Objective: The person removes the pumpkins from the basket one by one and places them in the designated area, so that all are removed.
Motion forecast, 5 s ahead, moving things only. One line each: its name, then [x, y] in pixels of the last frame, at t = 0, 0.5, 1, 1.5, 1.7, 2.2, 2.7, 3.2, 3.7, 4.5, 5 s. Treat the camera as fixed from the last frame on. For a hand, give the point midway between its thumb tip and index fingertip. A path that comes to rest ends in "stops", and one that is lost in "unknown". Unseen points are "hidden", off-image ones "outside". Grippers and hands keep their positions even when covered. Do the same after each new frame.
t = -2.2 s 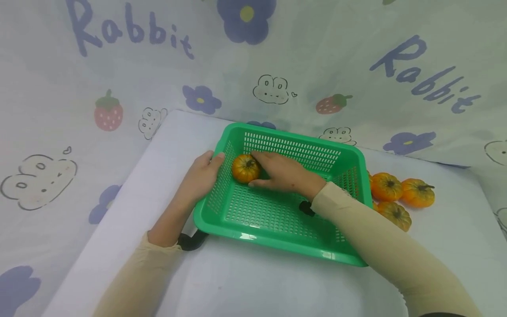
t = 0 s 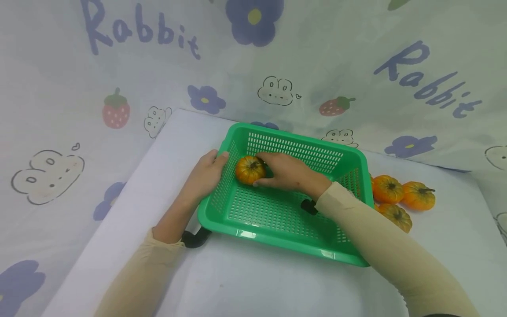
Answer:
small orange pumpkin: [250, 170] [249, 169] [262, 172] [293, 182] [306, 186] [345, 200] [378, 208] [402, 216] [408, 217] [434, 221] [434, 222]
right hand: [249, 171] [250, 170] [264, 174] [297, 184] [310, 189] [350, 203] [386, 215] [410, 223] [418, 225] [442, 228] [445, 229]

